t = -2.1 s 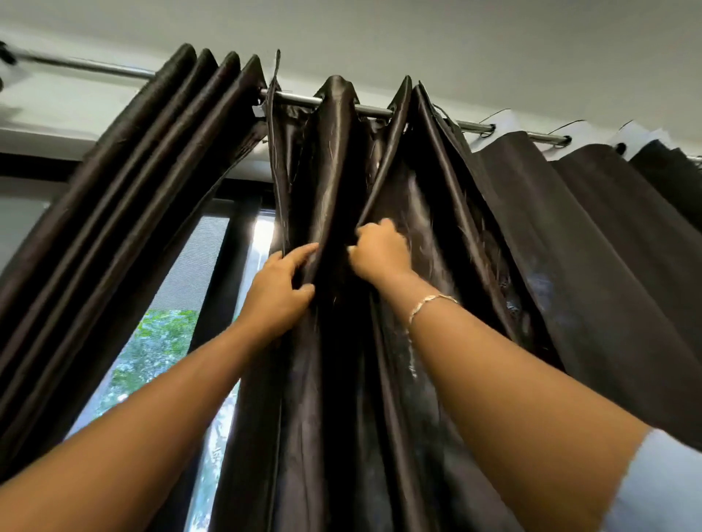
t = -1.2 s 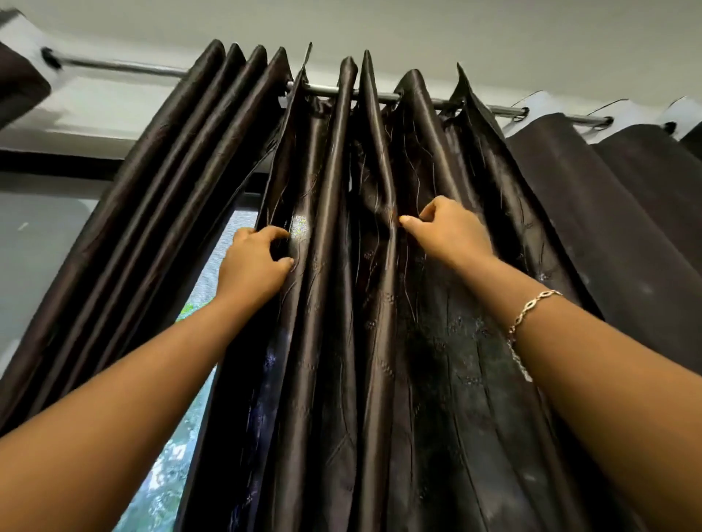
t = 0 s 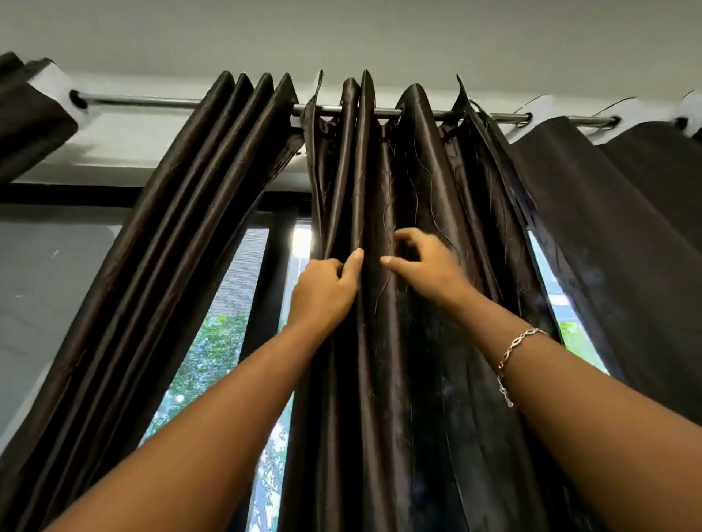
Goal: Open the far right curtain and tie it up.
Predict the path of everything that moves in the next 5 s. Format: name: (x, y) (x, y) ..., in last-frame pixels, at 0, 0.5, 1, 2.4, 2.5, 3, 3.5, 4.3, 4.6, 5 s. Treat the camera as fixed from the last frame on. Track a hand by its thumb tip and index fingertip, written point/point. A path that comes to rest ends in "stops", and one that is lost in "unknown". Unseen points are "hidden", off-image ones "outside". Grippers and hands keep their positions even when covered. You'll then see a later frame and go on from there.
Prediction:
glossy dark brown curtain: (411, 313) (399, 327) (368, 333) (517, 334) (538, 338) (536, 454) outside outside outside outside
left hand: (358, 252)/(346, 290) (389, 286)/(337, 274) (360, 301)/(322, 277) (518, 282)/(518, 266) (538, 289)/(535, 271) (555, 381)/(537, 354) outside outside outside outside
right hand: (382, 260)/(394, 235) (439, 271)/(433, 261) (315, 246)/(309, 246) (485, 251)/(485, 262) (499, 255)/(498, 264) (499, 343)/(496, 336) outside outside outside outside

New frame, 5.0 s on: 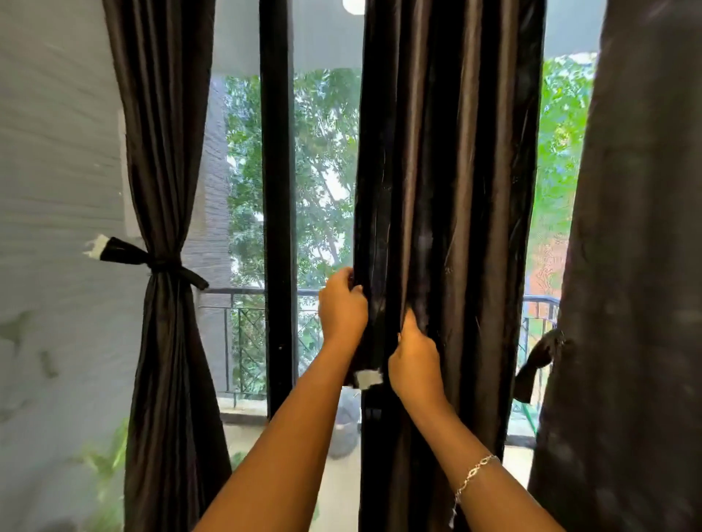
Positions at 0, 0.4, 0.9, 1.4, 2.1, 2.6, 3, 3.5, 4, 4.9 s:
glossy dark brown curtain: (441, 258) (465, 269) (462, 266) (467, 260) (468, 248) (464, 255) (446, 256) (440, 264) (434, 273) (430, 268)
dark brown fabric tie strap: (356, 367) (392, 385) (400, 385) hidden hidden hidden hidden (425, 317) (412, 308) hidden
left hand: (361, 287)/(362, 274) (426, 274)/(417, 298) (402, 285)/(408, 296) (439, 281)/(427, 317) (437, 280)/(436, 306) (421, 285)/(423, 286) (449, 306)/(443, 289) (416, 326)/(420, 306) (381, 320)/(403, 317) (404, 300)/(411, 286)
right hand: (405, 343)/(406, 294) (393, 338)/(397, 311) (456, 318)/(493, 282) (412, 336)/(410, 304) (435, 348)/(440, 313) (497, 309)/(541, 275) (438, 286)/(419, 293) (432, 298)/(419, 299) (435, 321)/(430, 324) (456, 296)/(444, 274)

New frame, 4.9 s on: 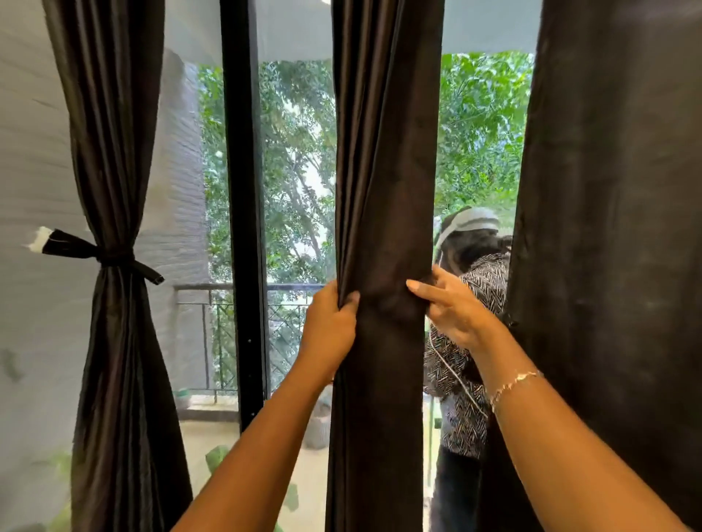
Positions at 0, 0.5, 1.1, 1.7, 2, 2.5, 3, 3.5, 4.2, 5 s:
glossy dark brown curtain: (382, 258) (378, 253) (352, 251) (349, 268) (349, 274) (357, 272) (366, 282) (376, 278) (375, 267) (366, 281)
dark brown fabric tie strap: hidden hidden hidden (384, 335) (386, 295) (349, 316) (362, 314) (380, 304) (371, 299) (378, 305)
left hand: (356, 289)/(364, 275) (342, 289)/(328, 257) (370, 268)/(363, 269) (353, 302)/(356, 291) (348, 291)/(348, 279) (346, 296)/(339, 292) (375, 261)/(342, 272) (378, 307)/(367, 315) (355, 307)/(357, 288) (359, 306)/(371, 299)
right hand: (402, 284)/(398, 264) (396, 308)/(388, 287) (346, 370)/(343, 307) (371, 323)/(359, 302) (391, 282)/(396, 300) (356, 323)/(338, 329) (358, 314)/(360, 321) (360, 343)/(352, 332) (368, 273)/(369, 276) (366, 258)/(372, 258)

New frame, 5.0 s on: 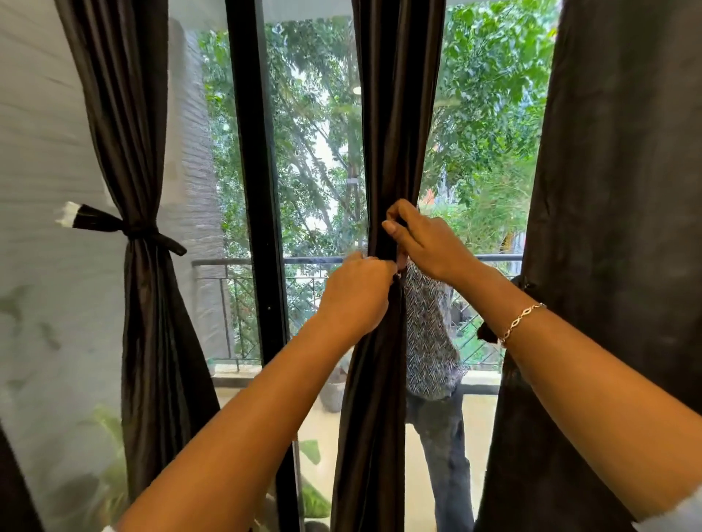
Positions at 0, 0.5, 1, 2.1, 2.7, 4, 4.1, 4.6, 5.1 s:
glossy dark brown curtain: (384, 243) (377, 247) (390, 251) (387, 251) (394, 287) outside outside outside outside
dark brown fabric tie strap: (395, 269) (382, 277) (393, 276) (390, 267) (405, 262) stops
left hand: (377, 268)/(389, 261) (373, 272)/(381, 275) (387, 269)/(400, 274) (361, 261)/(356, 247) (386, 368)/(386, 381) (504, 39)/outside (507, 65)/outside (483, 31)/outside (508, 47)/outside
right hand: (384, 221)/(389, 221) (414, 257)/(414, 263) (380, 294)/(406, 298) (442, 272)/(449, 281) (381, 346)/(391, 345) outside outside outside outside

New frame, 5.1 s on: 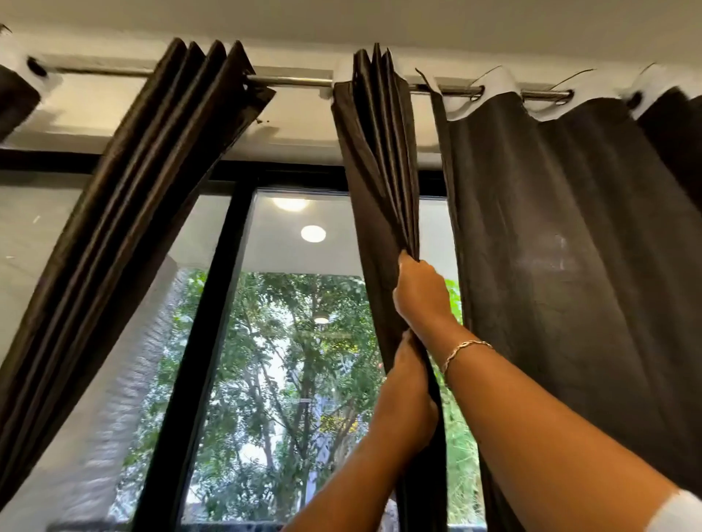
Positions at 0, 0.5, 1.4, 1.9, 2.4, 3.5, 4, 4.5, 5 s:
glossy dark brown curtain: (395, 280) (384, 306) outside stops
dark brown curtain with white top: (581, 296) (581, 296) (581, 296) (581, 296) (581, 296) (581, 296) (581, 296) (581, 296) outside
left hand: (427, 375)/(421, 321) (398, 435)/(386, 363) outside unknown
right hand: (409, 277)/(406, 251) (381, 350)/(416, 293) outside unknown

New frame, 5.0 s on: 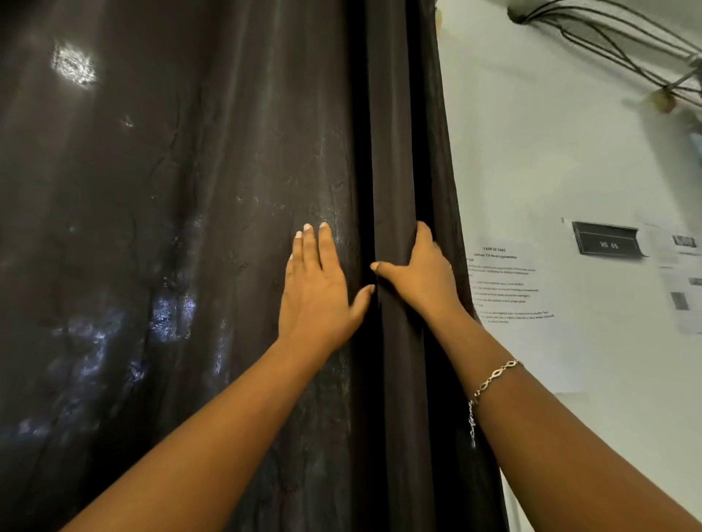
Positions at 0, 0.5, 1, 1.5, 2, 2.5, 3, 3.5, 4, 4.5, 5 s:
dark brown curtain with white top: (241, 263) (174, 179) outside outside outside outside (58, 193) (70, 179) (238, 192) (164, 174) (223, 173)
left hand: (369, 279)/(319, 215) (255, 243)/(211, 198) outside (98, 172)/(85, 129) (136, 222)/(115, 182) (92, 252)/(84, 179) (139, 230)/(95, 192) (45, 232)/(57, 184) unknown
right hand: (371, 262)/(413, 221) (256, 247)/(275, 203) outside (258, 157)/(311, 151) (143, 158)/(198, 181) (163, 173)/(195, 187) (233, 227)/(248, 211) (194, 203)/(231, 189) (290, 179)/(303, 170) (256, 201)/(263, 187) (258, 224)/(253, 200)

